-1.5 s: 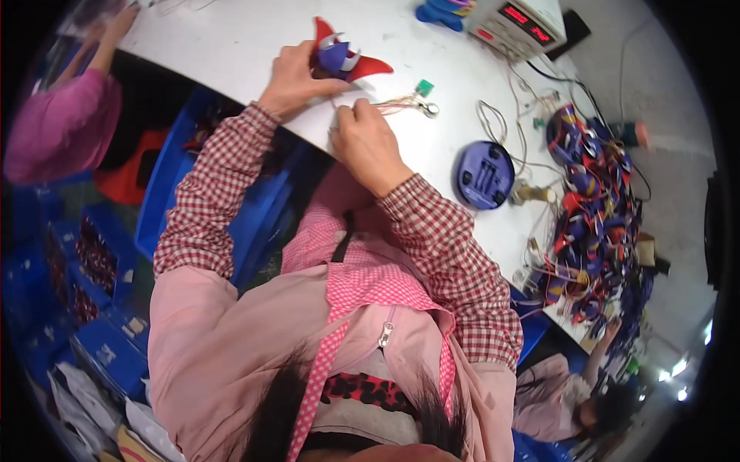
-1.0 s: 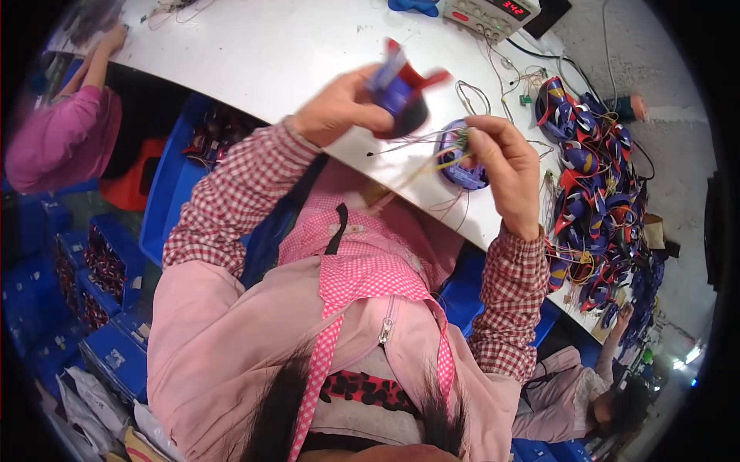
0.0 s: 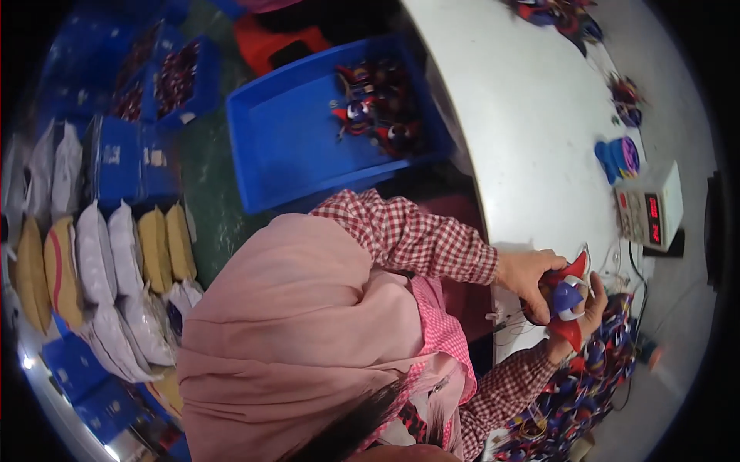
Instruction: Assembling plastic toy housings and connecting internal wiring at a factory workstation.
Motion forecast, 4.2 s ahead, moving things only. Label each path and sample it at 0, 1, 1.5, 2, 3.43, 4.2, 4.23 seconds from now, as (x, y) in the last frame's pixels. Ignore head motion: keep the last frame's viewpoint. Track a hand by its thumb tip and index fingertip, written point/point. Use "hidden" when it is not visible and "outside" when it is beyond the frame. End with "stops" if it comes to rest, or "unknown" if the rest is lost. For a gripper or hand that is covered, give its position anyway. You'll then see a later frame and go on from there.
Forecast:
purple horned toy head with red collar: (563, 298) (359, 142) (421, 145) stops
purple horned toy head with red collar: hidden hidden hidden (607, 316) (668, 281) (692, 160) (684, 154)
round purple toy base: hidden hidden hidden hidden (593, 302) (620, 384) (613, 381)
wire harness with circuit boards and speaker: hidden hidden hidden hidden (618, 293) (625, 254) (614, 243)
left hand: (543, 320)/(557, 285) (349, 161)/(348, 133) (463, 181)/(470, 169) (604, 294)/(626, 317) (650, 307)/(672, 262) unknown
right hand: (582, 284)/(592, 276) (462, 248)/(473, 236) (573, 371)/(581, 366) (611, 335)/(608, 339) (598, 303)/(606, 300) (633, 391)/(639, 379) (628, 384)/(631, 373)

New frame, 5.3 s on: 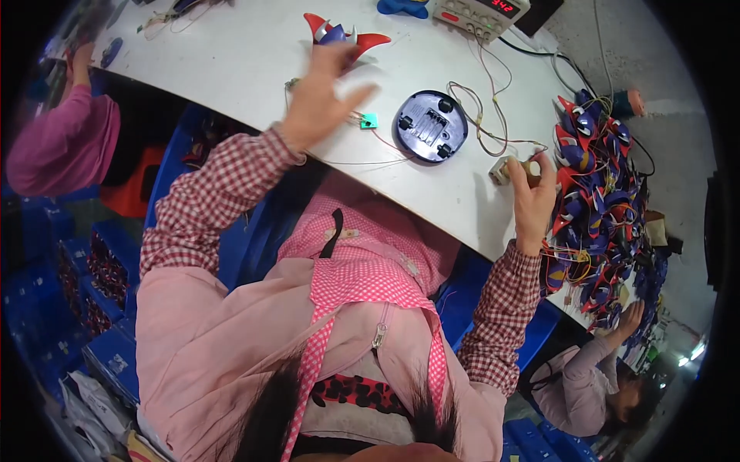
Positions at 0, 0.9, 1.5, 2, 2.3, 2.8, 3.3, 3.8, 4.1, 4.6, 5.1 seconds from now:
round purple toy base: (431, 127) (442, 135) (449, 141) stops
wire harness with circuit boards and speaker: (353, 118) (353, 118) (353, 118) (334, 105) (343, 105) (347, 101) (341, 100) (336, 104) (336, 104) (332, 106) (328, 106)
beige wired test probe: (515, 171) (447, 136) stops
left hand: (378, 92)/(350, 50) (422, 114)/(422, 104) (411, 93)/(409, 82) (281, 97)/(285, 79) (307, 94)/(312, 78) (308, 89)/(311, 78) (305, 90)/(307, 77) (300, 162)/(299, 151) (301, 165)/(307, 159) (323, 154)/(326, 138) (331, 137)/(341, 129)
right hand: (522, 163)/(532, 157) (445, 148)/(451, 133) (444, 136)/(453, 127) (380, 147)/(384, 120) (381, 135)/(385, 123) (381, 118)/(386, 112) (377, 118)/(374, 110) (372, 122)/(367, 115) (365, 126)/(359, 123) (359, 136)/(359, 121) (372, 122)/(372, 116)

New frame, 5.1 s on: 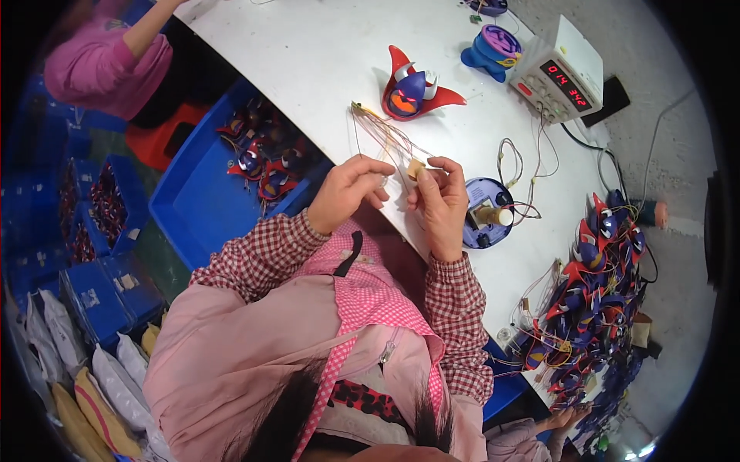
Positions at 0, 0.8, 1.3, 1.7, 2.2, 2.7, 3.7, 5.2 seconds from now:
purple horned toy head with red collar: (410, 92) (410, 92) (410, 92) (410, 92) (410, 92) (410, 92) (410, 92) (500, 189)
wire harness with circuit boards and speaker: (385, 136) (388, 139) (389, 139) (389, 139) (386, 132) (386, 132) (386, 132) (468, 219)
beige wired test probe: (493, 215) (493, 215) (493, 215) (493, 215) (493, 215) (516, 217) (547, 254) (549, 259)
left hand: (382, 173)/(393, 168) (408, 169)/(404, 183) (408, 171)/(405, 184) (409, 169)/(406, 184) (399, 182)/(401, 167) (458, 242)/(488, 177) (423, 140)/(410, 85) (496, 199)/(500, 174)

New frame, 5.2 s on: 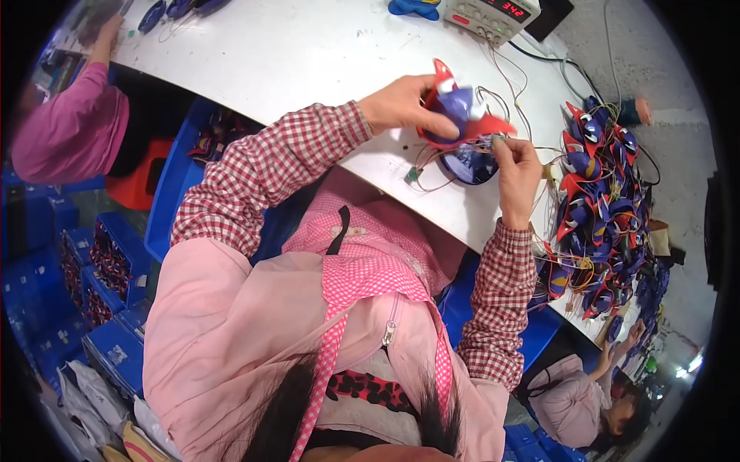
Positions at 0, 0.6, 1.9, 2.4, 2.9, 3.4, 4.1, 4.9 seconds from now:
purple horned toy head with red collar: (454, 112) (397, 166) (198, 192) hidden hidden hidden hidden hidden
round purple toy base: (469, 159) (439, 138) hidden hidden hidden hidden hidden hidden
purple horned toy head with red collar: (555, 280) (555, 280) (555, 280) (555, 280) (558, 276) (558, 272) (532, 261) (388, 142)
round purple toy base: hidden hidden hidden hidden (528, 292) (522, 287) (516, 300) (510, 319)
wire harness with circuit boards and speaker: hidden hidden hidden (576, 259) (576, 259) (576, 259) (521, 290) (441, 231)
left hand: (456, 125)/(455, 103) (411, 215)/(396, 138) (192, 193)/(186, 196) (408, 197)/(419, 188) (544, 289)/(555, 288) (547, 265)/(575, 274) (511, 257)/(556, 258) (365, 156)/(417, 117)
right hand: (498, 141)/(505, 142) (445, 151)/(460, 121) (334, 146)/(331, 124) (469, 259)/(487, 253) (531, 304)/(528, 299) (538, 291)/(544, 290) (523, 319)/(543, 301) (520, 310)/(529, 280)

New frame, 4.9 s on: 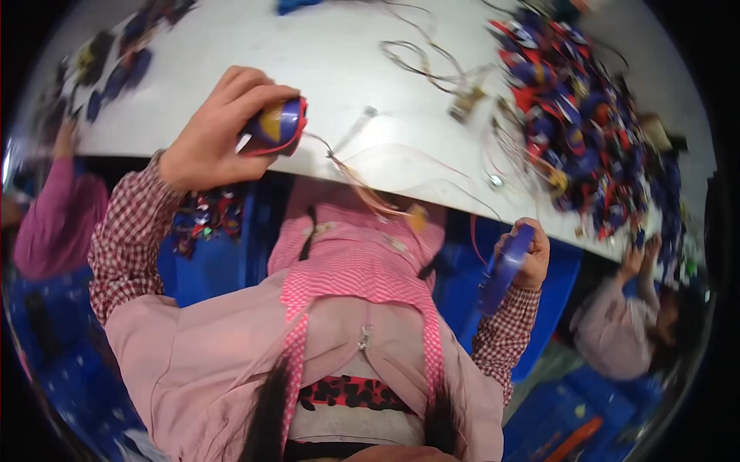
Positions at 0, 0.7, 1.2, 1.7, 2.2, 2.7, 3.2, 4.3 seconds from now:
purple horned toy head with red collar: (275, 125) (249, 107) (268, 63) (267, 55) (260, 48) stops
round purple toy base: (506, 268) (427, 143) (415, 157) (408, 149) (396, 137) (390, 136) (390, 139) (399, 123)
wire harness with circuit boards and speaker: (372, 194) (294, 151) (277, 89) (277, 89) (277, 89) (277, 89) (277, 89) (292, 91)
beige wired test probe: (467, 103) (467, 103) (467, 103) (467, 103) (474, 98) (417, 131) (400, 145) (414, 124)
left hand: (265, 148)/(295, 88) (237, 119)/(255, 92) (259, 74)/(285, 61) (274, 74)/(290, 59) (371, 136)/(347, 132) (370, 119)/(359, 118) (373, 122)/(362, 119) (248, 104)/(237, 100)
right hand: (515, 254)/(514, 217) (452, 152)/(455, 141) (452, 156)/(453, 144) (433, 156)/(435, 147) (475, 96)/(490, 90) (418, 134)/(427, 121) (395, 151)/(401, 136) (337, 94)/(341, 72)

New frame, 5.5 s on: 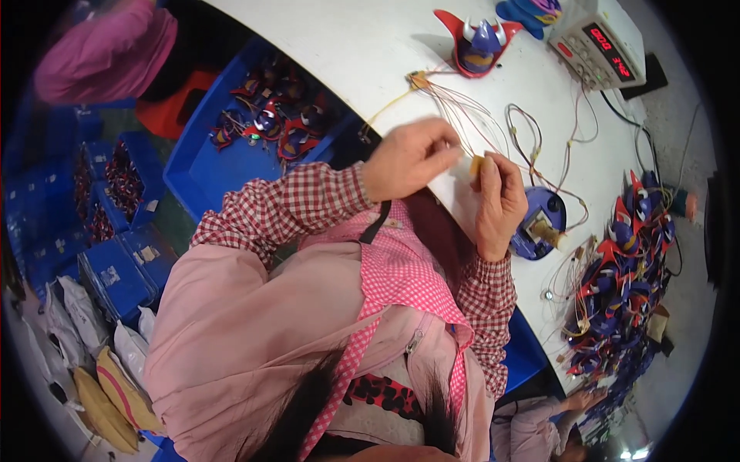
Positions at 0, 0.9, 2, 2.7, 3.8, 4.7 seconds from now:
wire harness with circuit boards and speaker: (453, 113) (451, 117) (444, 113) (436, 118) (434, 110) (433, 111)
left hand: (454, 138)/(449, 134) (427, 72)/(417, 63) (385, 177)/(392, 174) (438, 156)/(435, 167) (443, 168)/(438, 178) (443, 168)/(438, 181)
right hand: (489, 165)/(486, 155) (473, 163)/(471, 153) (481, 159)/(478, 154) (463, 177)/(470, 172) (454, 185)/(459, 178) (453, 186)/(458, 179)

